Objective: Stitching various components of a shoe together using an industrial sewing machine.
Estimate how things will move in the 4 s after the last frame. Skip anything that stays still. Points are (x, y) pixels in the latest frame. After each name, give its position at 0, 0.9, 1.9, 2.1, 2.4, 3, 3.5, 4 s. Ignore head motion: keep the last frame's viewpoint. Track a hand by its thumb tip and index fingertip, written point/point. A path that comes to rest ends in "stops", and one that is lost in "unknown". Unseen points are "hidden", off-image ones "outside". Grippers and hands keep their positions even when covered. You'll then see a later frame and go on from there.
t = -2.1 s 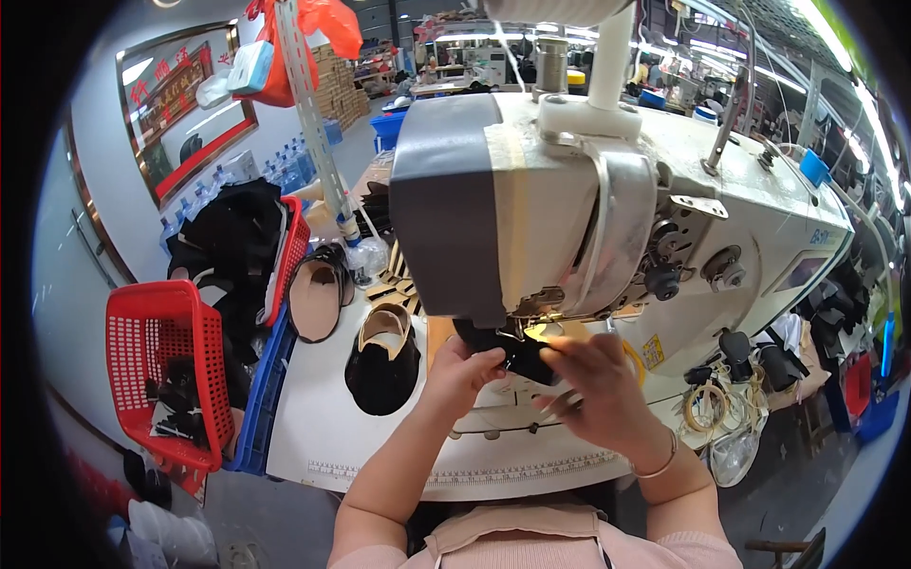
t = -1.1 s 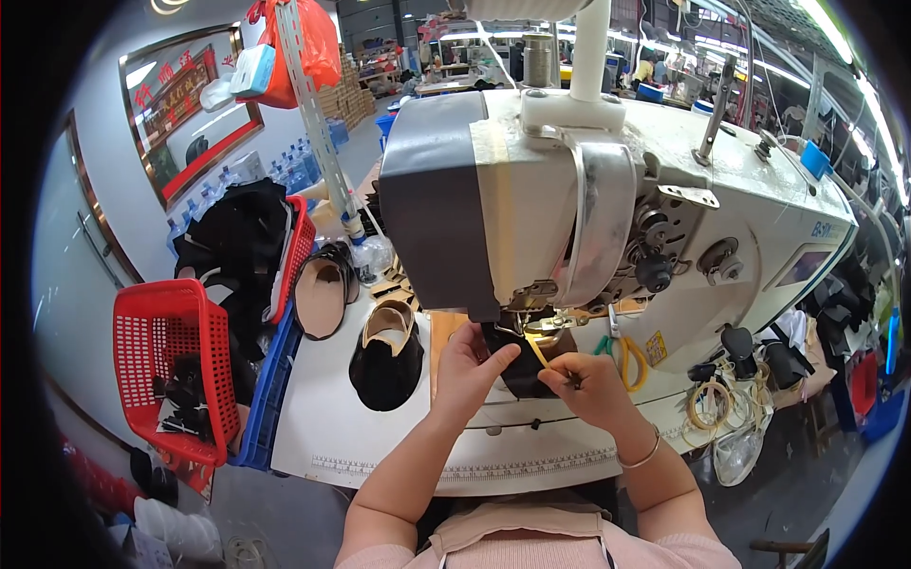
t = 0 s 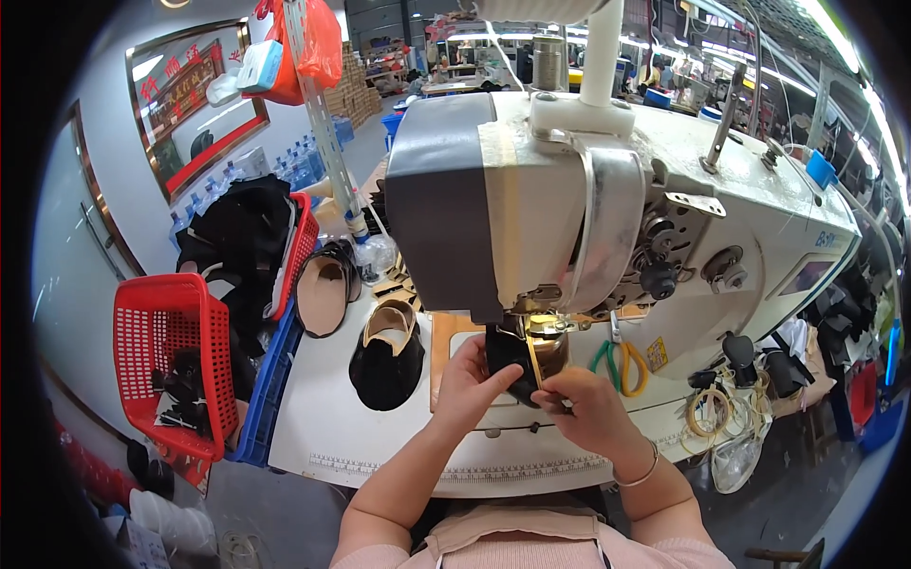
small metal thread snips: (561, 404) (561, 397) (555, 372) (554, 392) (558, 378) (556, 391) (560, 384) hidden
left hand: (519, 369)/(504, 337) (509, 382)/(490, 334) (504, 360)/(490, 327) (500, 349)/(492, 326) (501, 340)/(493, 322) (506, 377)/(497, 376) (512, 377)/(505, 363) (513, 377)/(507, 361)
right hand: (542, 400)/(549, 393) (531, 392)/(544, 394) (527, 374)/(529, 377) (528, 383)/(534, 378) (532, 373)/(536, 372) (531, 390)/(541, 388) (528, 382)/(533, 378) (537, 391)/(553, 358)

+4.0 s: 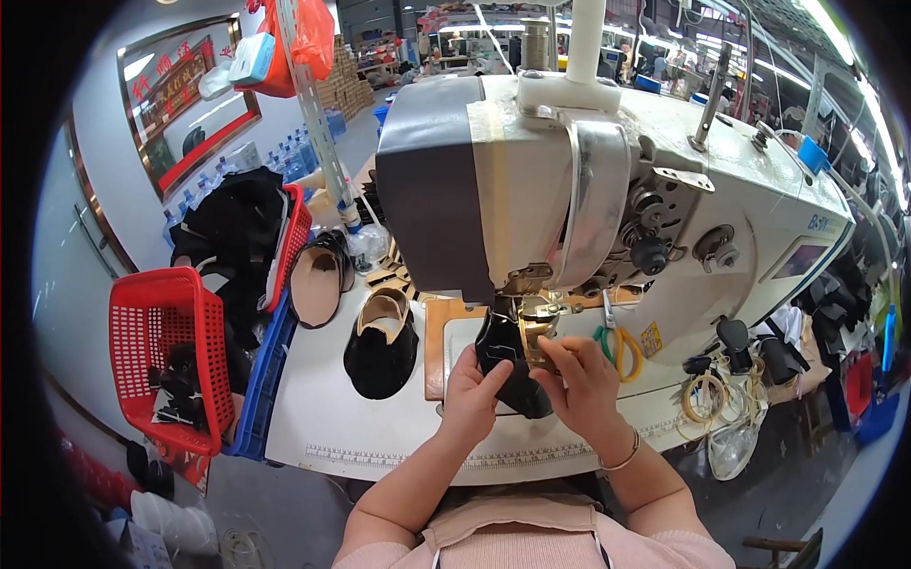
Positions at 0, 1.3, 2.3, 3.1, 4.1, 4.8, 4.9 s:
black patent shoe upper with tan lining: (512, 363) (511, 362) (512, 364) (520, 362) (594, 394) (582, 446) (582, 447)
small metal thread snips: hidden hidden (555, 363) (586, 355) hidden hidden hidden
left hand: (507, 362)/(502, 345) (511, 362)/(500, 347) (499, 327)/(491, 324) (501, 323)/(493, 312) (585, 441)/(599, 427) (574, 485)/(592, 469) (575, 484)/(593, 468)
right hand: (531, 375)/(547, 342) (540, 356)/(543, 333) (524, 361)/(540, 349) (574, 338)/(570, 338) (635, 371)/(613, 372) (614, 468)/(619, 449) (611, 466)/(616, 448)

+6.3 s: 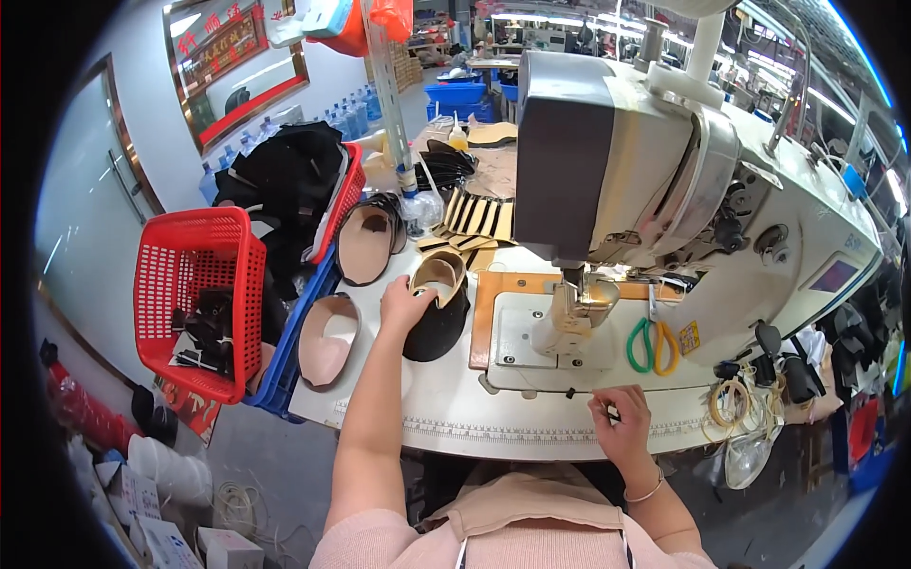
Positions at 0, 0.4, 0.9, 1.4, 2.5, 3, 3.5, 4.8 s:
black patent shoe upper with tan lining: (436, 304) (431, 305) (484, 316) (500, 328) (504, 376) (477, 383) (607, 351) (577, 340)
black patent shoe upper with tan lining: hidden (429, 331) (411, 326) stops
small metal thread snips: (611, 413) (553, 406) (538, 363) hidden hidden hidden hidden hidden
left hand: (425, 290)/(409, 276) (414, 283)/(389, 267) (456, 338)/(453, 320) (472, 345)/(482, 337) (503, 403)/(503, 396) (511, 431)/(515, 418) (578, 369)/(583, 357) (561, 302)/(550, 308)
right hand: (600, 405)/(601, 393) (543, 402)/(545, 394) (518, 356)/(530, 342) (541, 418)/(572, 390) (512, 417)/(521, 419) (575, 404)/(575, 395) (644, 342)/(644, 313) (605, 310)/(613, 289)

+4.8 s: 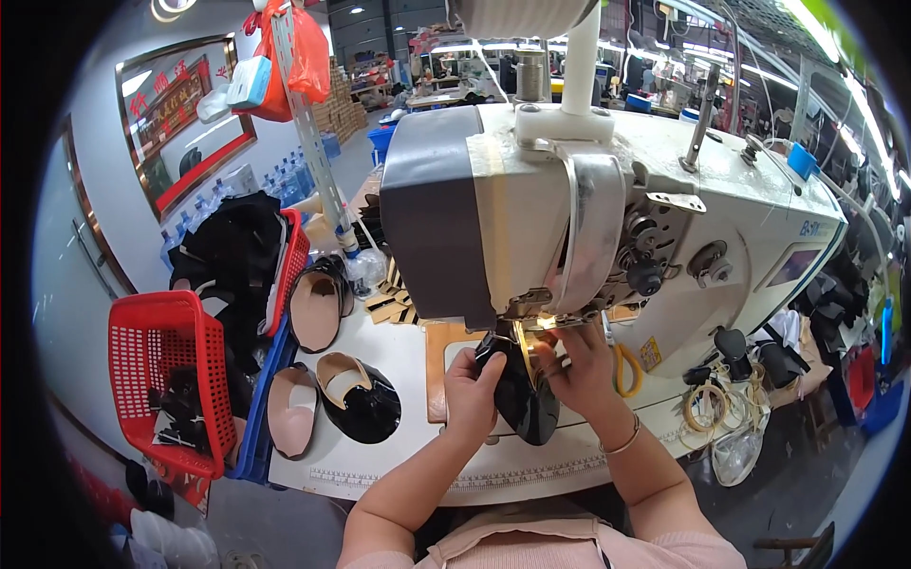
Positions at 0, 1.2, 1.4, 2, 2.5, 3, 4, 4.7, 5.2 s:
black patent shoe upper with tan lining: (521, 387) (520, 389) (523, 395) (526, 394) (535, 387) (534, 379) (522, 380) (508, 376) (498, 371)
left hand: (499, 352)/(489, 359) (509, 371)/(506, 366) (519, 392)/(520, 379) (520, 396)/(518, 386) (520, 366)/(518, 365) (516, 357)/(507, 349) (505, 345)/(504, 326) (490, 388)/(483, 364) (467, 366)/(463, 339)
right hand: (545, 352)/(549, 331) (566, 344)/(578, 327) (557, 360)/(570, 349) (555, 379)/(560, 374) (563, 356)/(567, 335) (563, 346)/(568, 332) (549, 349)/(543, 337) (577, 354)/(558, 336) (569, 362)/(546, 335)

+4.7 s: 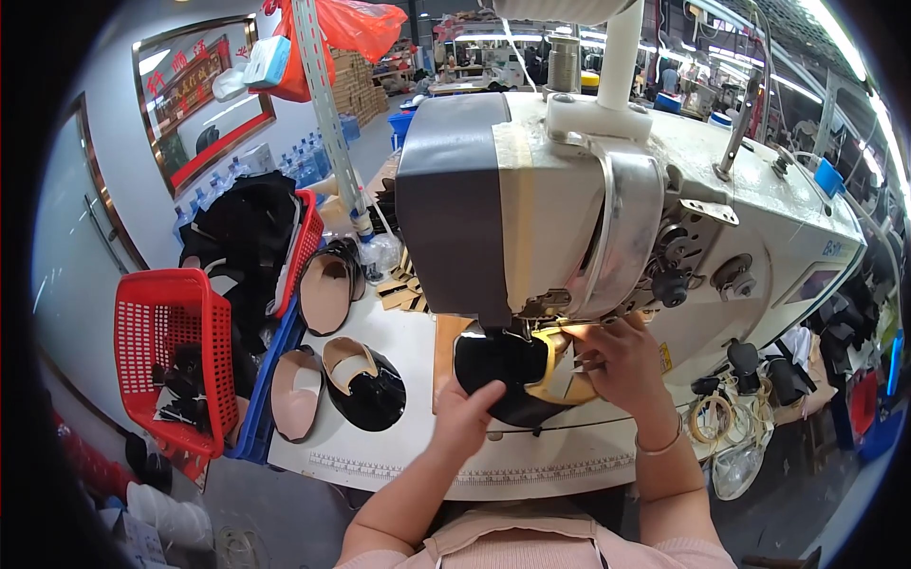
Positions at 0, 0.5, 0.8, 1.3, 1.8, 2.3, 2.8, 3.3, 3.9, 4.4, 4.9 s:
black patent shoe upper with tan lining: (518, 373) (508, 367) (515, 372) (539, 372) (541, 365) (535, 369) (540, 372) (533, 373) (539, 371) (540, 366) (513, 361)
small metal thread snips: hidden hidden hidden (595, 379) (598, 378) (601, 376) hidden hidden (598, 391) (608, 365) hidden
left hand: (499, 384)/(493, 358) (477, 360)/(474, 331) (476, 341)/(473, 314) (542, 382)/(550, 364) (538, 372)/(541, 364) (506, 368)/(518, 353) (504, 366)/(519, 350) (507, 366)/(517, 353) (510, 362)/(518, 352) (507, 357)/(501, 340) (483, 343)/(484, 325)
right hand: (589, 355)/(572, 336) (580, 362)/(560, 334) (579, 373)/(583, 343) (592, 387)/(595, 364) (582, 382)/(586, 371) (591, 377)/(597, 366) (577, 386)/(585, 368) (543, 375)/(598, 322) (575, 384)/(585, 369) (584, 359)/(592, 353) (587, 366)/(594, 358)

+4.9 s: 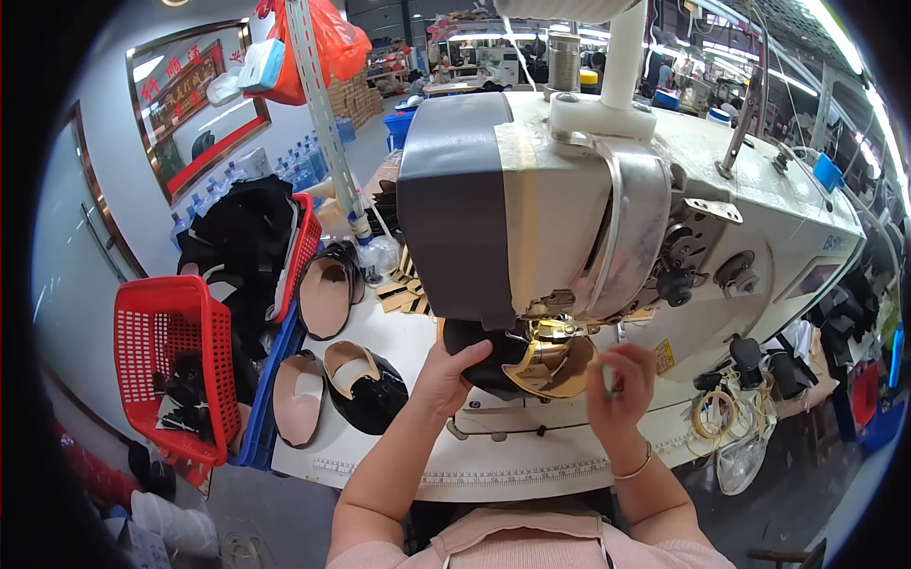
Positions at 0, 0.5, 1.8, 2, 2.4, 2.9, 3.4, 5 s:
black patent shoe upper with tan lining: (518, 361) (509, 368) (514, 361) (518, 364) (518, 370) (513, 368) (507, 360) (542, 360)
small metal thread snips: hidden hidden (594, 385) (600, 372) (604, 358) hidden hidden (628, 359)
left hand: (488, 343)/(488, 326) (493, 360)/(487, 333) (494, 360)/(486, 340) (485, 371)/(484, 345) (497, 386)/(488, 356) (526, 383)/(520, 361) (509, 365)/(499, 340) (515, 344)/(515, 325)
right hand: (592, 364)/(599, 356) (547, 384)/(544, 360) (590, 369)/(585, 358) (596, 354)/(595, 347) (591, 352)/(594, 339) (583, 362)/(559, 339) (575, 362)/(557, 340) (580, 358)/(608, 327)

